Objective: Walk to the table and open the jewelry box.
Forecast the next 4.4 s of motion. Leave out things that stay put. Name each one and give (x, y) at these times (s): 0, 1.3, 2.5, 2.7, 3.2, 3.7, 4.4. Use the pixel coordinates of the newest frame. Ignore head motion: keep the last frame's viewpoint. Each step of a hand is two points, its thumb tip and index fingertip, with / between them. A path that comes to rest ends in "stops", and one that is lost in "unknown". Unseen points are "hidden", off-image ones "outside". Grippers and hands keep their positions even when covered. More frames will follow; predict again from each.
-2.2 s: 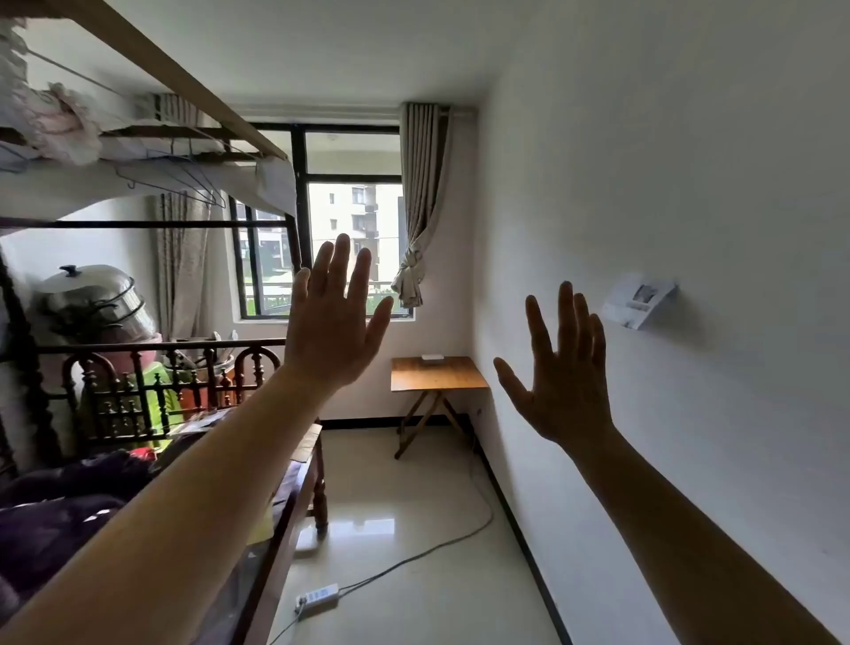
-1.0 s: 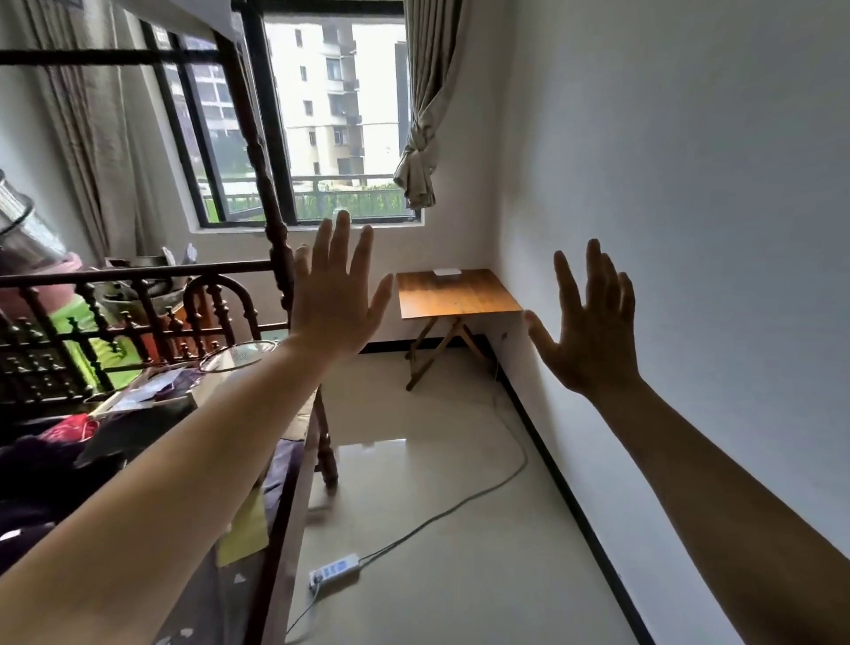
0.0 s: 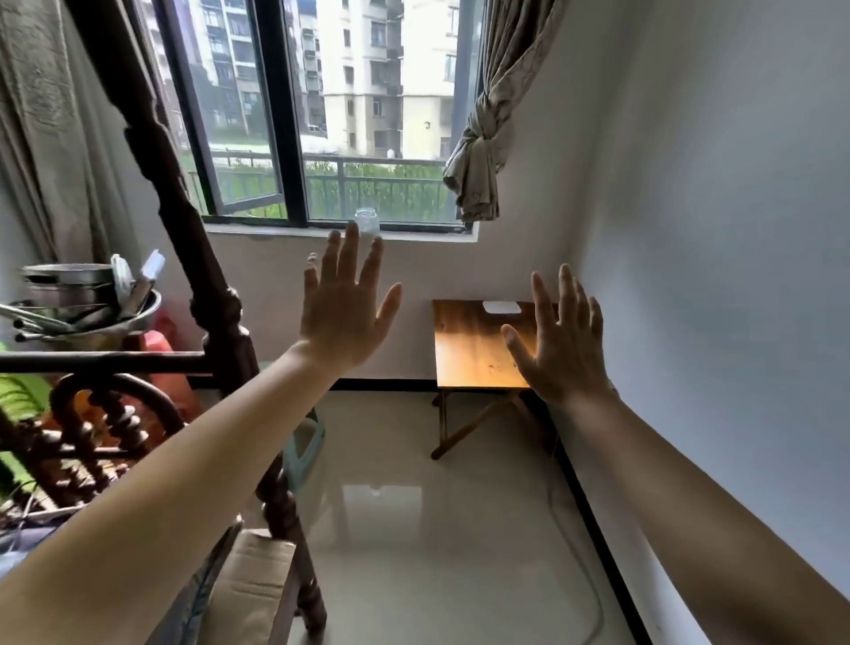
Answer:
clear jewelry box with white lid: (501, 307) (501, 307) (501, 307) (501, 307) (504, 315) (503, 331) (503, 320)
left hand: (396, 284)/(373, 236) (426, 219)/(427, 210) (498, 285)/(492, 282) (493, 297)/(482, 294) (492, 314)/(491, 306) (494, 331)/(494, 319) (495, 302)/(493, 306)
right hand: (508, 327)/(537, 274) (467, 242)/(484, 228) (521, 296)/(531, 297) (513, 306)/(525, 305) (512, 322)/(524, 320) (507, 341)/(522, 338) (503, 332)/(520, 334)

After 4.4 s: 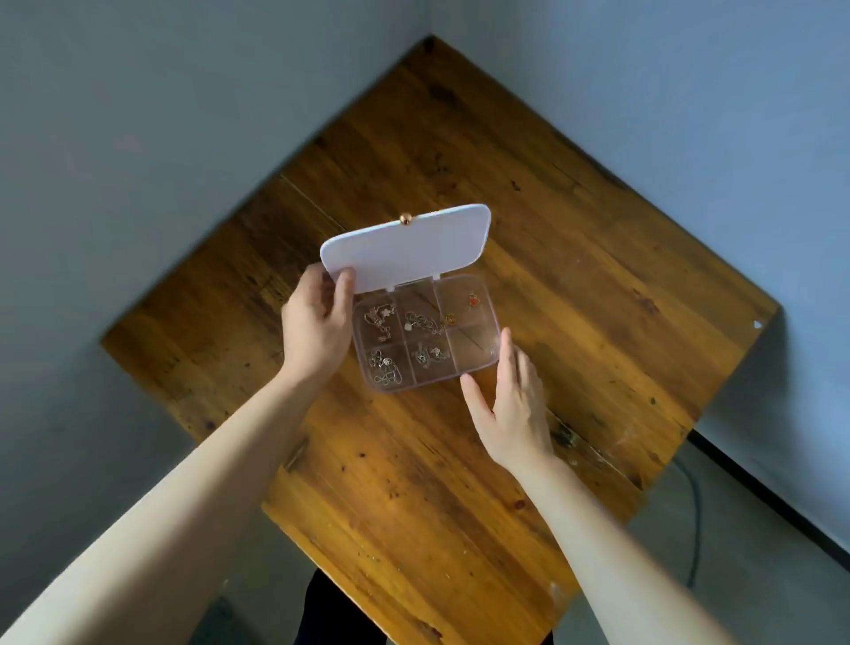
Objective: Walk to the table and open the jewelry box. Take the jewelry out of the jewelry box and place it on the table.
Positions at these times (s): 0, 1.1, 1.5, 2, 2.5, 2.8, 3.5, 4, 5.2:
clear jewelry box with white lid: (420, 309) (359, 253) stops
thin necklace with star pendant: (380, 319) (380, 319) (380, 319) (328, 280) (320, 270) (314, 262) (368, 376) (394, 431) (389, 427)
silver necklace with pale blue pendant: (418, 322) (418, 322) (418, 322) (366, 278) (368, 278) (378, 279) (490, 377) (462, 400) (466, 403)
silver necklace with round white pendant: (384, 368) (384, 368) (384, 368) (384, 368) (384, 368) (384, 368) (384, 368) (384, 368) (362, 335)
gold necklace with red pendant: (466, 307) (466, 307) (466, 307) (466, 307) (466, 307) (466, 307) (466, 307) (466, 307) (428, 260)
left hand: (346, 270)/(344, 273) (317, 312)/(304, 283) (333, 318)/(325, 278) (311, 319)/(323, 304) (328, 292)/(329, 289) (319, 272)/(312, 273) (400, 410)/(401, 416) (380, 419)/(379, 415) (351, 329)/(335, 324)
right hand: (466, 372)/(505, 326) (394, 292)/(379, 265) (398, 292)/(364, 271) (402, 292)/(385, 282) (392, 264)/(385, 253) (422, 250)/(412, 238) (511, 354)/(502, 334) (486, 415)/(476, 395) (406, 287)/(407, 273)

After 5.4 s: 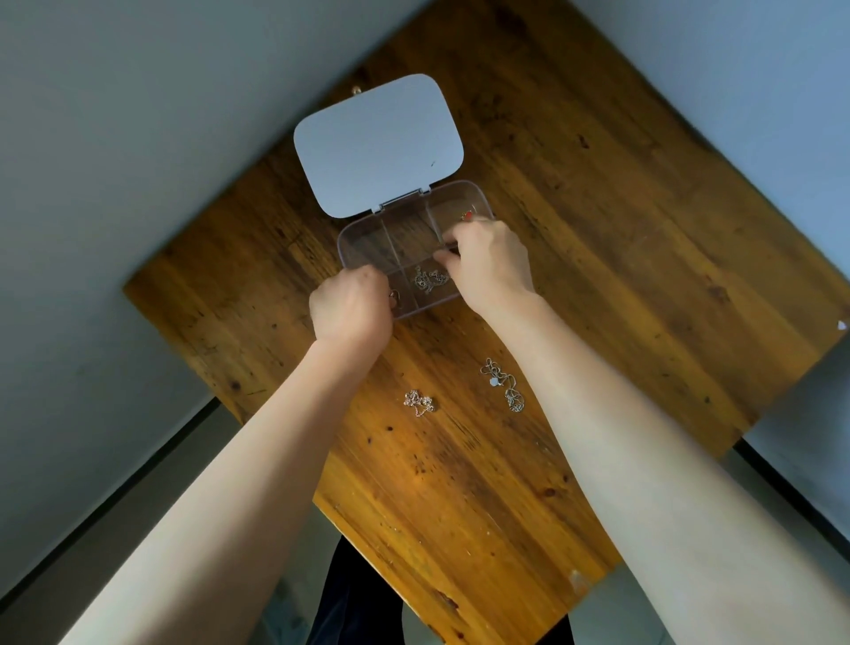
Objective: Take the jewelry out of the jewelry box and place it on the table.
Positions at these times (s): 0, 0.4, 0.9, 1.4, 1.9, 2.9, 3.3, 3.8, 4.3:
silver necklace with round white pendant: (393, 298) (393, 286) (414, 314) (455, 372) stops
gold necklace with red pendant: (469, 215) (491, 233) (534, 267) (517, 360) hidden hidden hidden hidden hidden
silver chain necklace with small charm: (429, 278) (429, 278) (429, 278) (429, 278) (429, 278) hidden hidden hidden (510, 335)
left hand: (369, 300)/(373, 298) (384, 280)/(381, 277) (390, 288)/(397, 291) (445, 376)/(449, 363) (403, 332)/(399, 309) (376, 336)/(388, 318) (376, 338)/(389, 318) (366, 338)/(388, 310) (377, 315)/(380, 296)
right hand: (441, 246)/(451, 231) (462, 216)/(463, 217) (583, 241)/(577, 233) (535, 365)/(530, 351) (501, 322)/(488, 304) (440, 302)/(423, 284) (437, 302)/(433, 292) (494, 328)/(501, 328) (506, 372)/(505, 347)

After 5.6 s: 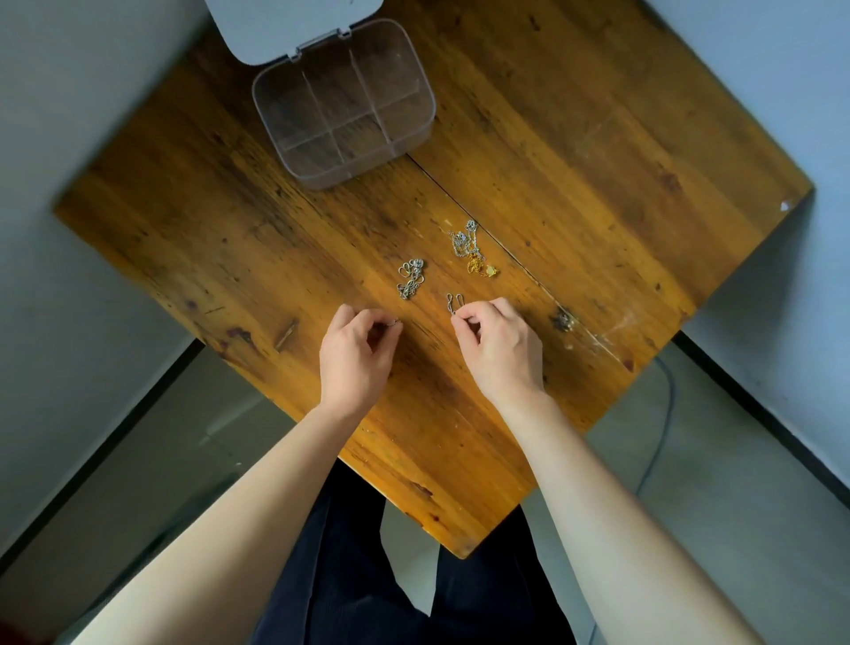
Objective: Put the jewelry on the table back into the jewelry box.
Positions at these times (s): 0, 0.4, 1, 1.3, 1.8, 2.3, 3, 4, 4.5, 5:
thin necklace with star pendant: hidden (342, 299) (348, 285) (290, 188) outside outside (297, 96) (299, 110) stops
silver necklace with pale blue pendant: (456, 303) (459, 309) (463, 317) (463, 317) (463, 317) (463, 317) (463, 317) (463, 317) (457, 307) (409, 287)
silver necklace with round white pendant: (410, 277) (411, 273) (426, 268) (403, 129) outside (347, 83) (344, 92) stops
left hand: (394, 325)/(387, 323) (340, 298)/(351, 300) (321, 241)/(328, 243) (226, 107)/(235, 107) outside outside (264, 73)/(264, 71) (464, 311)/(453, 298) (448, 314)/(440, 309) (395, 284)/(390, 281)
right hand: (459, 318)/(461, 314) (406, 269)/(420, 247) (435, 207)/(433, 203) (422, 54)/(420, 53) outside (359, 56)/(345, 26) (380, 153)/(384, 155) (527, 298)/(524, 280) (515, 285)/(514, 273) (454, 242)/(458, 245)

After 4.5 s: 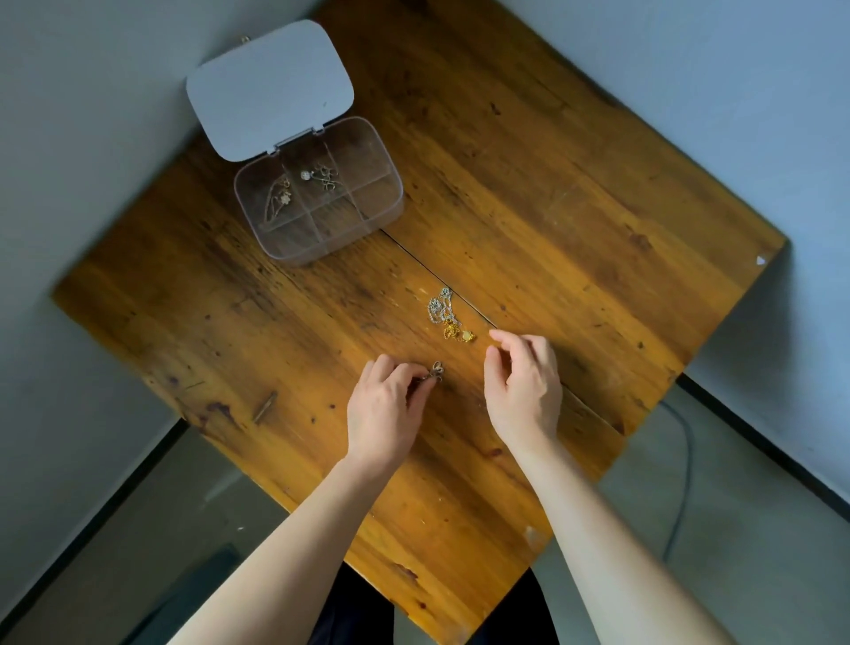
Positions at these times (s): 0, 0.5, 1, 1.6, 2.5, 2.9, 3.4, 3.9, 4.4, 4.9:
silver necklace with pale blue pendant: (436, 372) (387, 355) (352, 324) (282, 222) (298, 241) stops
gold necklace with red pendant: (460, 334) (460, 334) (460, 334) (460, 334) (460, 334) (460, 334) (448, 328) (538, 302) (632, 275) (623, 301)
silver chain necklace with small charm: (441, 307) (426, 306) (510, 231) (427, 231) (334, 234) stops
left hand: (427, 380)/(418, 375) (372, 353)/(368, 349) (333, 306)/(335, 309) (263, 191)/(259, 186) (267, 299)/(276, 239) (332, 363)/(334, 308) (380, 388)/(385, 339) (399, 375)/(402, 334) (468, 368)/(466, 325) (462, 370)/(463, 328)
right hand: (493, 349)/(492, 336) (429, 310)/(434, 311) (520, 239)/(508, 236) (436, 232)/(430, 231) (359, 209)/(337, 201) (466, 299)/(454, 288) (441, 339)/(453, 320) (538, 314)/(540, 314) (641, 281)/(643, 271) (630, 328)/(631, 328)

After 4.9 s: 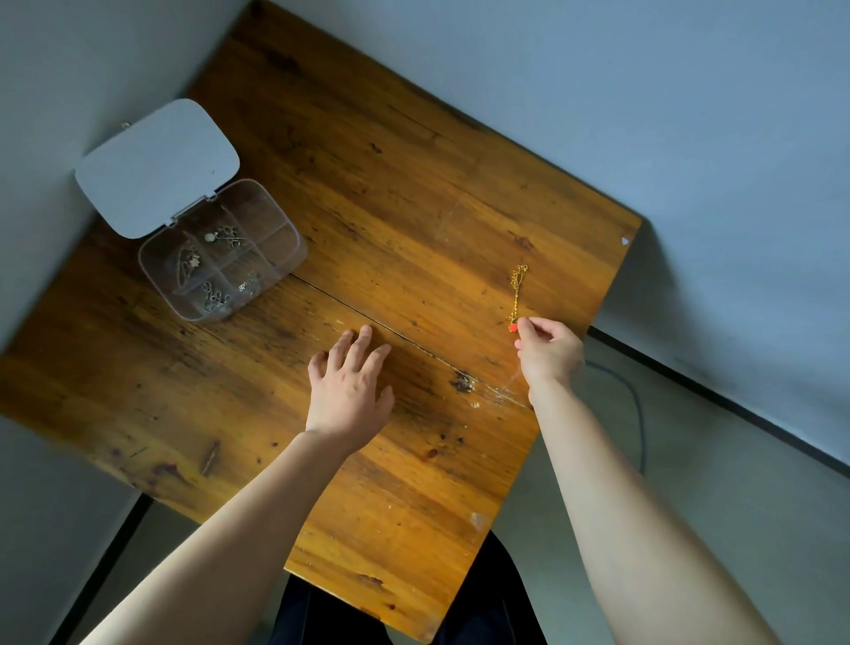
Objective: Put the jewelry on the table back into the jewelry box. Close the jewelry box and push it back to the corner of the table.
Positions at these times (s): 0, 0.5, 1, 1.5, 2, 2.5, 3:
clear jewelry box with white lid: (194, 213) (194, 213) (193, 214) (196, 242) (227, 282) (152, 248) (120, 238)
left hand: (388, 386)/(384, 348) (243, 292)/(235, 269) (109, 213)/(96, 209) (82, 239)/(85, 230) (154, 333)/(157, 309) (123, 316)/(93, 293) (110, 308)/(67, 284)
right hand: (526, 320)/(528, 320) (377, 242)/(372, 238) (290, 232)/(287, 214) (297, 250)/(291, 234) (315, 264)/(312, 257) (219, 232)/(222, 204) (224, 245)/(203, 190)

